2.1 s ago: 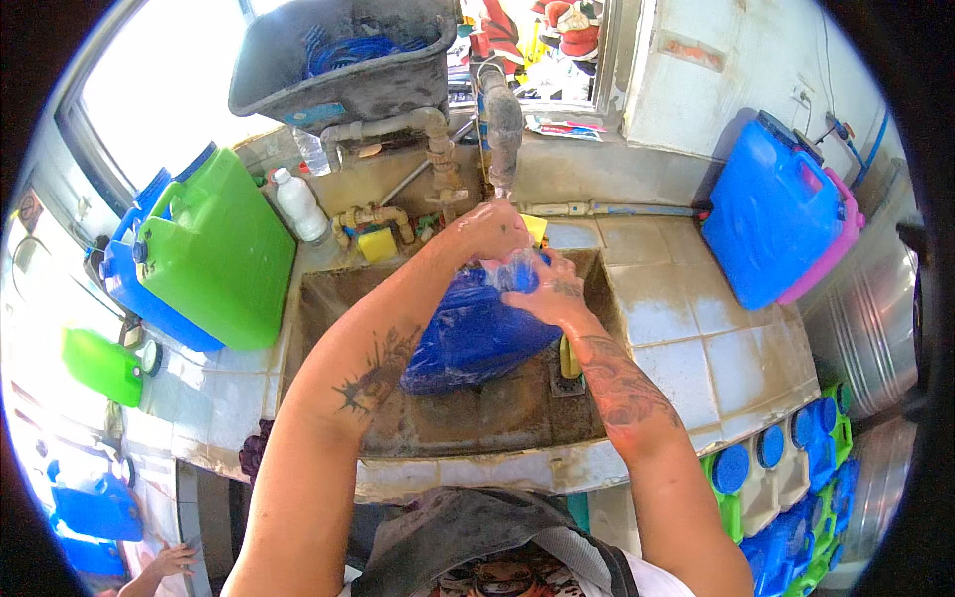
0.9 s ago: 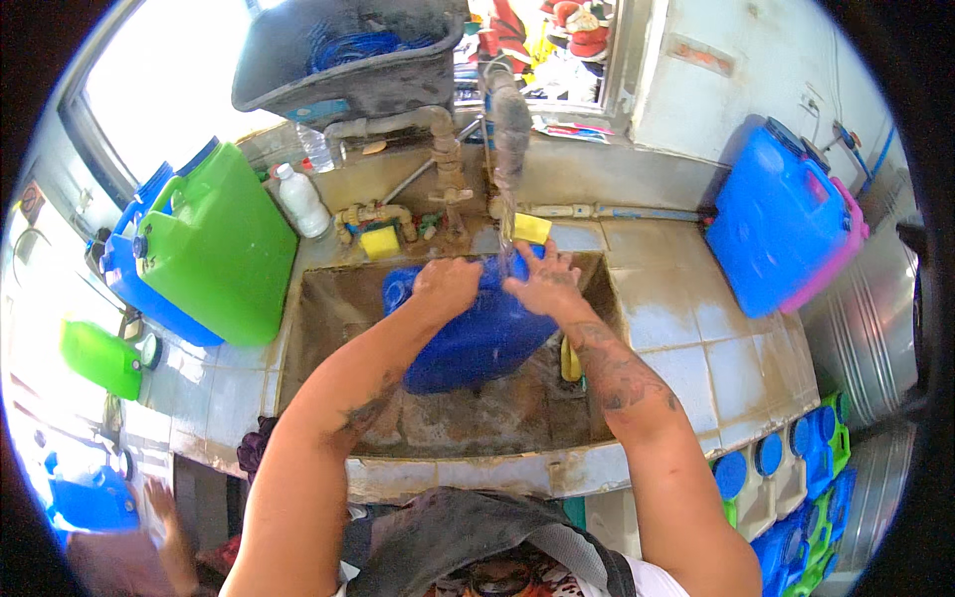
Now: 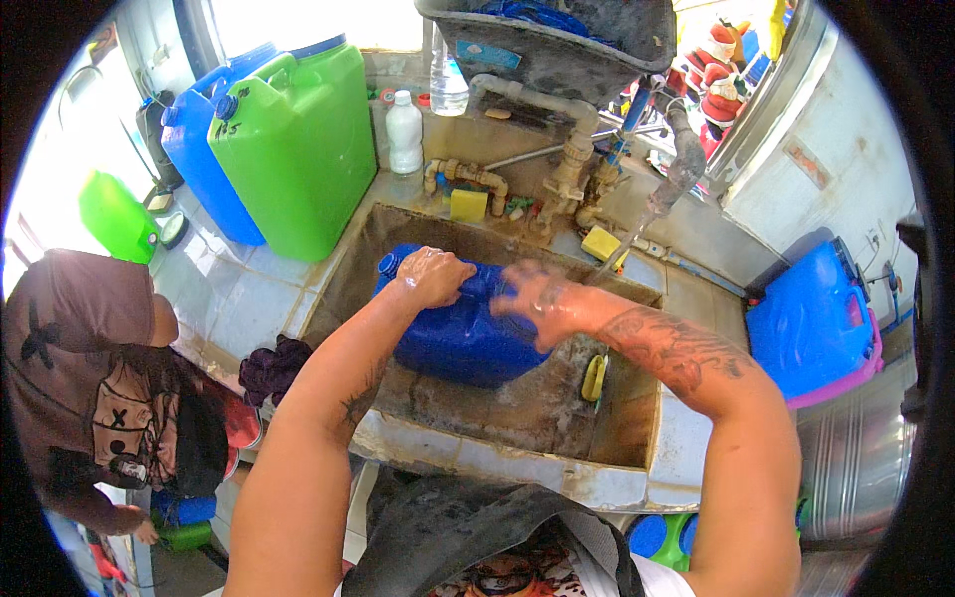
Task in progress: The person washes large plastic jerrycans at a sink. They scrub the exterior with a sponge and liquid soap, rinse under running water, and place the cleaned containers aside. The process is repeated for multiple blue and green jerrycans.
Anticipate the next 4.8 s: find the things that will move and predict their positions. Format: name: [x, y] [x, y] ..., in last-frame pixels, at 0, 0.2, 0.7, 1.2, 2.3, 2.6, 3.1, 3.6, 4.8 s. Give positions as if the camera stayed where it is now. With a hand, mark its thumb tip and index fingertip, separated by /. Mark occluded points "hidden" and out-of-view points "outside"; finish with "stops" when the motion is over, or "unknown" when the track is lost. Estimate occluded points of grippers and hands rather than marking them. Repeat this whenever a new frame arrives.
dark blue plastic jerrycan: [466, 325] [468, 329] [465, 325] [479, 320] [514, 327] [520, 325] [526, 321] [521, 321] [570, 315]
large blue screw cap: [518, 298] [518, 302] [516, 297] [599, 262] [688, 389] stops
translucent round inner lid: hidden hidden hidden [545, 295] [582, 283] [583, 262] [700, 286] [691, 388] [691, 388]
small blue spout cap: [388, 264] [388, 264] [388, 264] [388, 264] [388, 264] [388, 264] [439, 289] [429, 283] [546, 248]
left hand: [451, 290]/[459, 281] [450, 290]/[456, 281] [451, 292]/[457, 279] [465, 293]/[472, 276] [507, 297]/[519, 271] [514, 302]/[521, 274] [449, 303]/[464, 277] [451, 272]/[435, 279] [571, 239]/[539, 252]
right hand: [528, 343]/[497, 301] [508, 329]/[505, 300] [509, 334]/[505, 277] [645, 244]/[591, 227] [572, 311]/[577, 305] [595, 226]/[592, 236] [699, 308]/[697, 308] [572, 310]/[586, 297] [626, 314]/[631, 328]

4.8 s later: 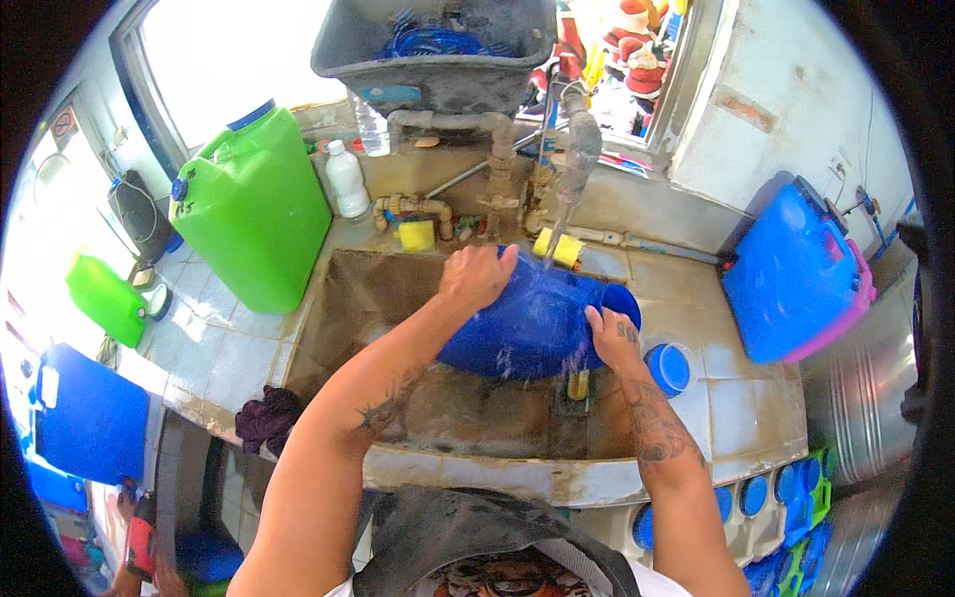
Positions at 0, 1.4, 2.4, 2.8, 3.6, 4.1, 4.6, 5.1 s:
dark blue plastic jerrycan: [530, 321] [474, 338] [475, 339] [478, 339] [444, 329] [426, 321] [424, 238] [432, 343]
small blue spout cap: [492, 261] [401, 321] [406, 335] [903, 432] stops
left hand: [513, 247]/[488, 267] [416, 322]/[409, 313] [408, 360]/[425, 336] [398, 395]/[389, 384] [331, 333]/[339, 348] [329, 301]/[309, 292] [397, 165]/[335, 105] [447, 363]/[396, 293]
right hand: [588, 308]/[598, 321] [505, 312]/[525, 319] [510, 311]/[517, 291] [462, 312]/[452, 295] [527, 291]/[529, 279] [539, 302]/[537, 300] [512, 326]/[506, 327] [527, 342]/[520, 342]

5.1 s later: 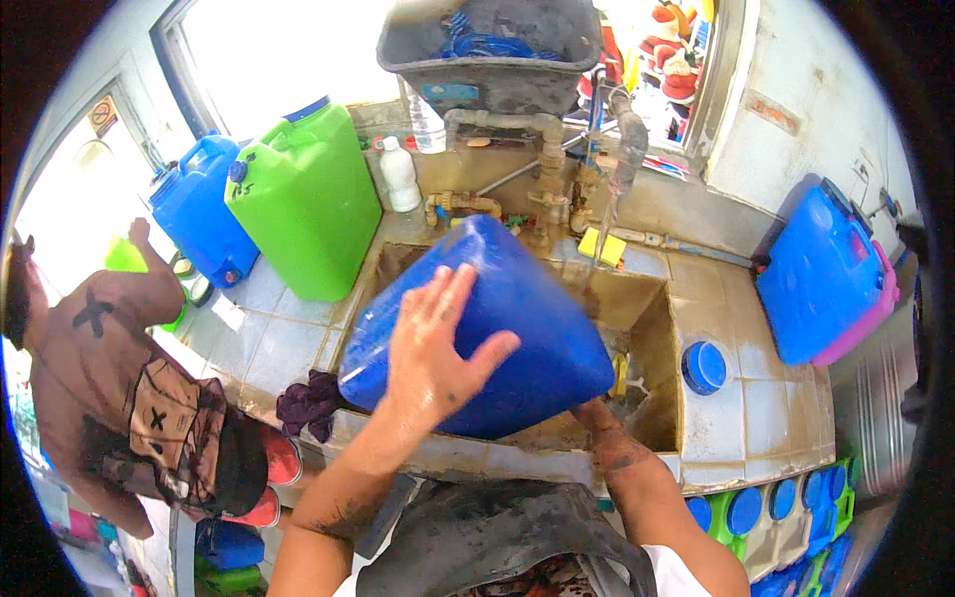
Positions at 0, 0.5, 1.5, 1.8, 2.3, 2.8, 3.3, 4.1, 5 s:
dark blue plastic jerrycan: [485, 331] [526, 336] [480, 321] [481, 333] [673, 320] [826, 424] [813, 405] [810, 400] [783, 372]
large blue screw cap: [704, 367] [704, 367] [704, 367] [704, 367] [704, 367] [704, 367] [704, 367] [704, 367] [876, 330]
translucent round inner lid: [707, 366] [707, 366] [707, 366] [707, 366] [710, 368] [712, 371] [711, 325] [855, 342] hidden
left hand: [509, 338]/[464, 270] [603, 337]/[593, 267] [472, 292]/[445, 237] [458, 288]/[437, 235] [485, 347]/[505, 349] [697, 399]/[711, 359] [746, 328]/[730, 310] [892, 290]/[894, 274] [849, 352]/[860, 308]
right hand: [572, 339]/[565, 339] [596, 352]/[589, 352] [573, 357]/[565, 356] [568, 362]/[559, 361] [802, 208]/[773, 235] [899, 383]/[904, 355] [882, 372]/[885, 358] [879, 367]/[882, 350] [856, 321]/[859, 303]

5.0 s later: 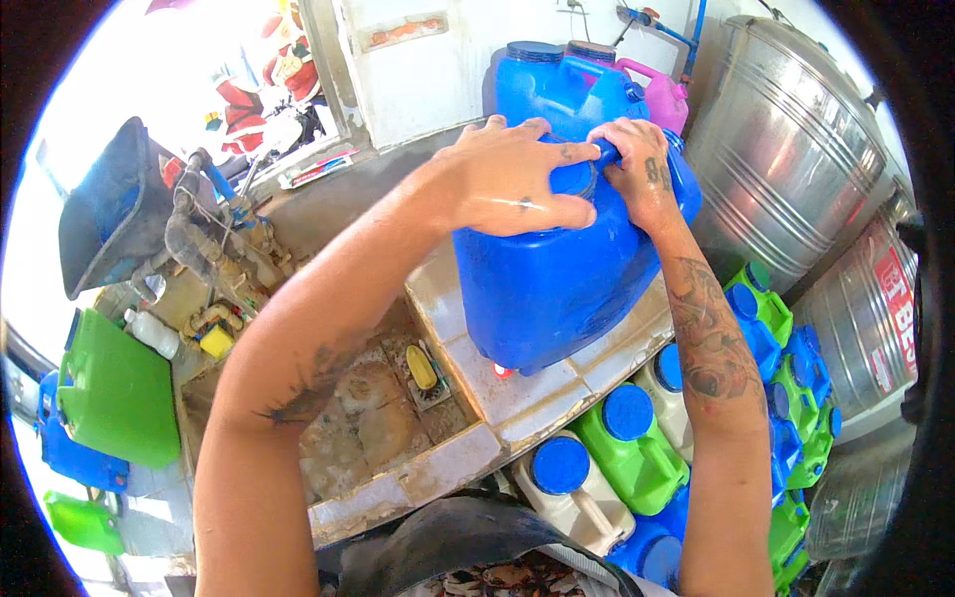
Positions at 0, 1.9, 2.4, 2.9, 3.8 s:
dark blue plastic jerrycan: [564, 266] [141, 415] [115, 532] hidden hidden
large blue screw cap: [564, 169] [65, 410] hidden hidden hidden
left hand: [576, 215]/[575, 149] outside outside outside unknown
right hand: [602, 160]/[589, 140] [77, 384]/[64, 379] outside outside unknown

